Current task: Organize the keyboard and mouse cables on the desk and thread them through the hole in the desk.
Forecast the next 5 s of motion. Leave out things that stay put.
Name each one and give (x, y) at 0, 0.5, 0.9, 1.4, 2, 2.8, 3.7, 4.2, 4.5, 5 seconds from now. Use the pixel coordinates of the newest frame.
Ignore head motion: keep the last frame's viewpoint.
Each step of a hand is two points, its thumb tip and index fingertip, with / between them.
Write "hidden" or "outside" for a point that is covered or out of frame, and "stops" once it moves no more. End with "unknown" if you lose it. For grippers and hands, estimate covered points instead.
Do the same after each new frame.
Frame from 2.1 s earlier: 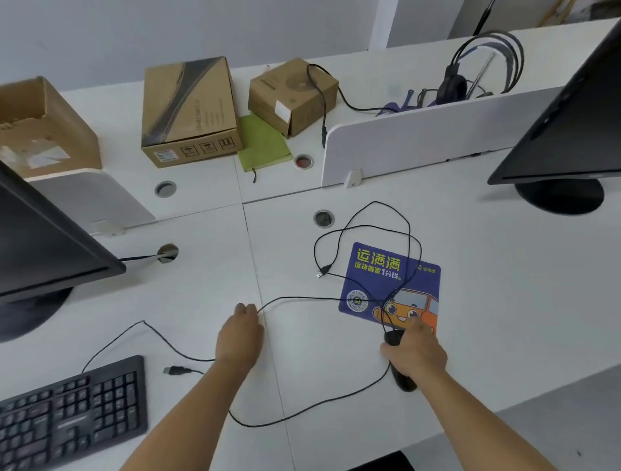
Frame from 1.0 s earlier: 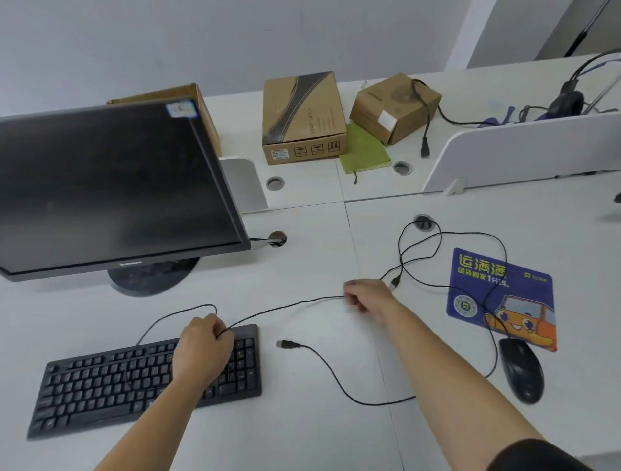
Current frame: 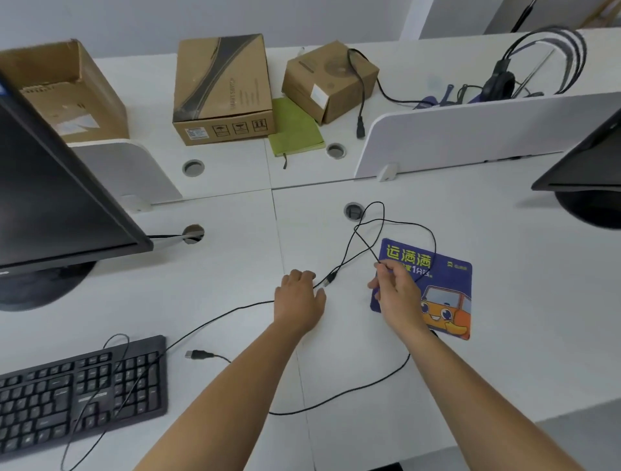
black keyboard USB cable: (243, 308) (298, 268) (224, 267) (217, 290) (239, 353) (237, 300) (155, 271) (184, 303) (175, 296) (173, 276)
black mouse USB cable: (354, 389) (356, 396) (345, 383) (334, 387) (315, 400) (331, 402) (309, 414) (318, 407) (314, 411) (314, 411)
left hand: (318, 284)/(311, 271) (284, 291)/(285, 294) (194, 291)/(194, 291) (196, 296)/(196, 297) (199, 363)/(208, 359) (183, 323)/(194, 322) (106, 326)/(118, 296) (105, 363)/(117, 361) (149, 334)/(149, 329) (164, 299)/(157, 298)
right hand: (381, 264)/(375, 264) (449, 257)/(431, 256) (466, 275)/(464, 275) (394, 287)/(402, 278) (299, 287)/(301, 291) (356, 251)/(351, 251) (278, 315)/(280, 317) (358, 258)/(389, 253) (293, 274)/(292, 258) (286, 283)/(276, 266)

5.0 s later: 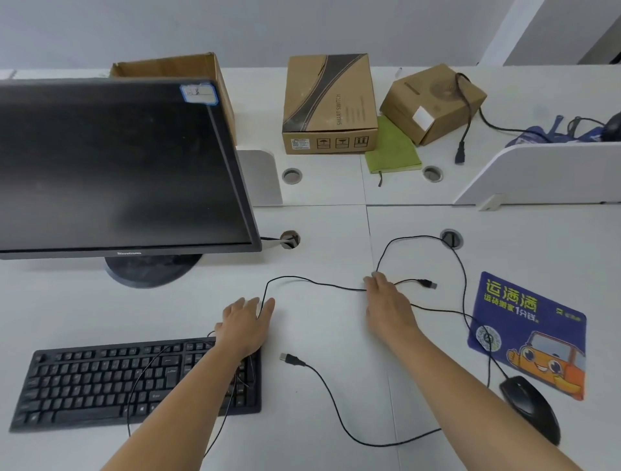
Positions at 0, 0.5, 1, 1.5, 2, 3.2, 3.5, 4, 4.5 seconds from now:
black keyboard USB cable: (277, 279) (275, 260) (269, 262) (269, 267) (255, 260) (262, 286) (262, 290) (270, 326) (284, 292)
left hand: (271, 300)/(257, 297) (251, 309)/(247, 298) (249, 315)/(248, 298) (247, 316)/(248, 296) (247, 319)/(247, 297) (272, 238)/(274, 245) (274, 248)/(278, 262) (262, 225)/(261, 253) (261, 333)/(260, 334)
right hand: (380, 303)/(370, 283) (341, 210)/(335, 207) (328, 209)/(317, 207) (319, 221)/(313, 218) (309, 219)/(303, 234) (295, 331)/(279, 307) (250, 323)/(249, 323) (281, 295)/(276, 306) (319, 230)/(310, 233)

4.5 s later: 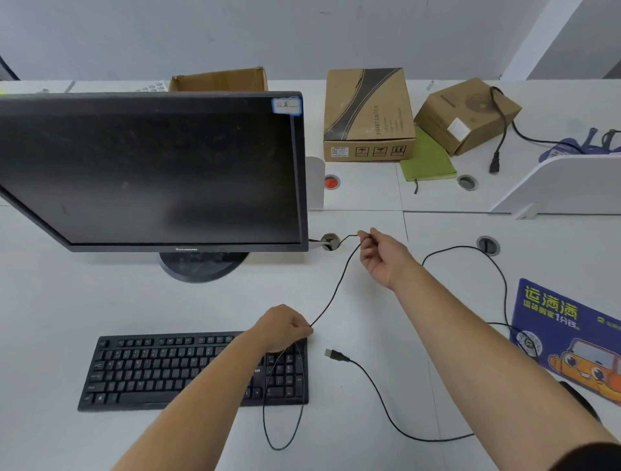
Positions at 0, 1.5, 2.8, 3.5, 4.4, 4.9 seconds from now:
black keyboard USB cable: (336, 289) (320, 275) (284, 286) stops
black mouse USB cable: (437, 440) (437, 440) (396, 426) (410, 344) (369, 237) (350, 223)
black keyboard: (196, 370) (196, 370) (187, 371) stops
left hand: (313, 327)/(309, 329) (299, 271)/(286, 292) (297, 352)/(288, 318) (359, 300)/(364, 306) (320, 320)/(309, 300) (309, 317)/(303, 299)
right hand: (369, 232)/(361, 234) (364, 245)/(359, 258) (354, 365)/(358, 357) (400, 352)/(399, 356) (375, 246)/(373, 257) (357, 234)/(354, 247)

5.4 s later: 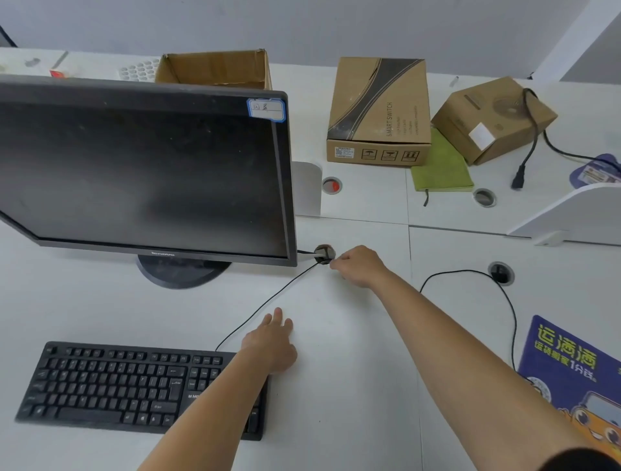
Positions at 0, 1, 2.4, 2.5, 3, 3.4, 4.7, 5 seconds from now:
black mouse USB cable: (330, 261) (377, 363) (374, 388) (374, 380) (402, 399) (355, 395) (335, 392) (327, 358)
left hand: (284, 341)/(290, 314) (280, 341)/(290, 317) (302, 278)/(283, 268) (321, 309)/(311, 312) (374, 356)/(362, 371) (329, 296)/(318, 284) (307, 354)/(317, 363) (297, 280)/(308, 291)
right hand: (335, 263)/(344, 272) (424, 350)/(429, 325) (411, 435)/(407, 429) (407, 437)/(399, 426) (424, 465)/(405, 466) (413, 418)/(393, 412) (367, 346)/(365, 335) (362, 383)/(362, 382)

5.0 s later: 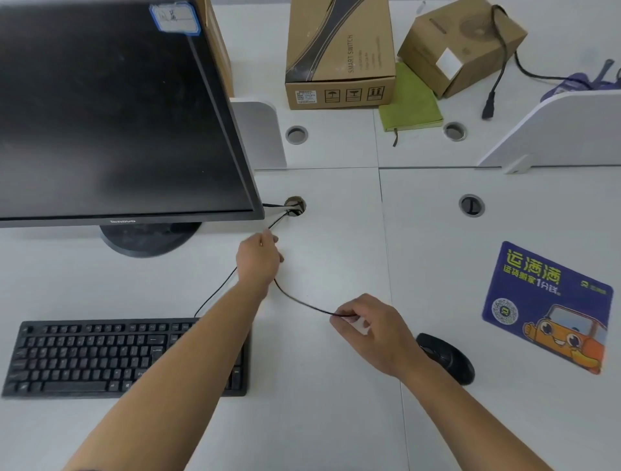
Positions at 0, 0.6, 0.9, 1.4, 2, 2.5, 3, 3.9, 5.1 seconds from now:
black computer mouse: (446, 358) (446, 358) (446, 358) (331, 303) (343, 301) (331, 292) (291, 298) (302, 322) (313, 319)
blue cartoon mouse pad: (548, 306) (548, 306) (548, 306) (548, 306) (548, 306) (548, 306) (549, 306) (327, 334) (322, 334)
black mouse USB cable: (303, 303) (305, 248) (298, 239) (308, 243) stops
left hand: (264, 231)/(277, 241) (248, 302)/(245, 291) (252, 347)/(248, 300) (248, 340)/(257, 298) (362, 304)/(308, 279) (339, 296)/(294, 273) (305, 301)/(257, 272) (323, 329)/(280, 303) outside/(216, 428)
right hand: (334, 319)/(335, 319) (300, 254)/(296, 266) (298, 255)/(314, 237) (316, 304)/(348, 276) (475, 319)/(507, 317) (448, 322)/(447, 322) (496, 308)/(504, 298) (369, 353)/(395, 334) (354, 459)/(358, 428)

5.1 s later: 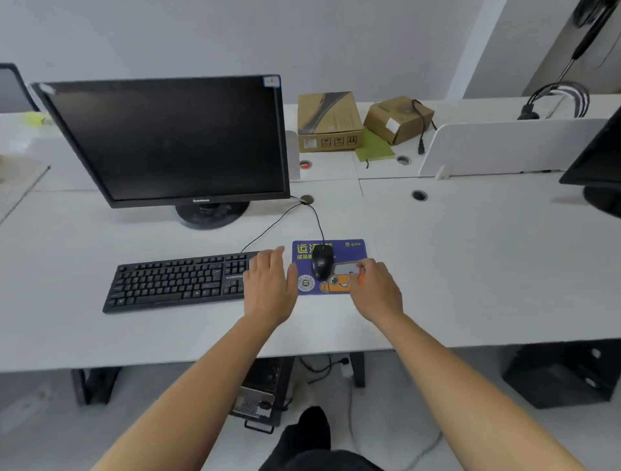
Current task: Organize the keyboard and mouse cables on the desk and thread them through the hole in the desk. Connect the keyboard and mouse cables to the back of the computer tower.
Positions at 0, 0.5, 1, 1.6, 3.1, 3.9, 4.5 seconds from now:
left hand: (292, 266)/(281, 253) (263, 363)/(256, 329) (239, 385)/(251, 365) (283, 399)/(292, 388) (232, 340)/(223, 339) (257, 338)/(257, 329) (291, 353)/(290, 344)
right hand: (356, 274)/(357, 266) (349, 344)/(350, 325) (316, 396)/(319, 382) (323, 405)/(324, 397) (255, 355)/(262, 341) (291, 349)/(297, 340) (316, 347)/(319, 344)

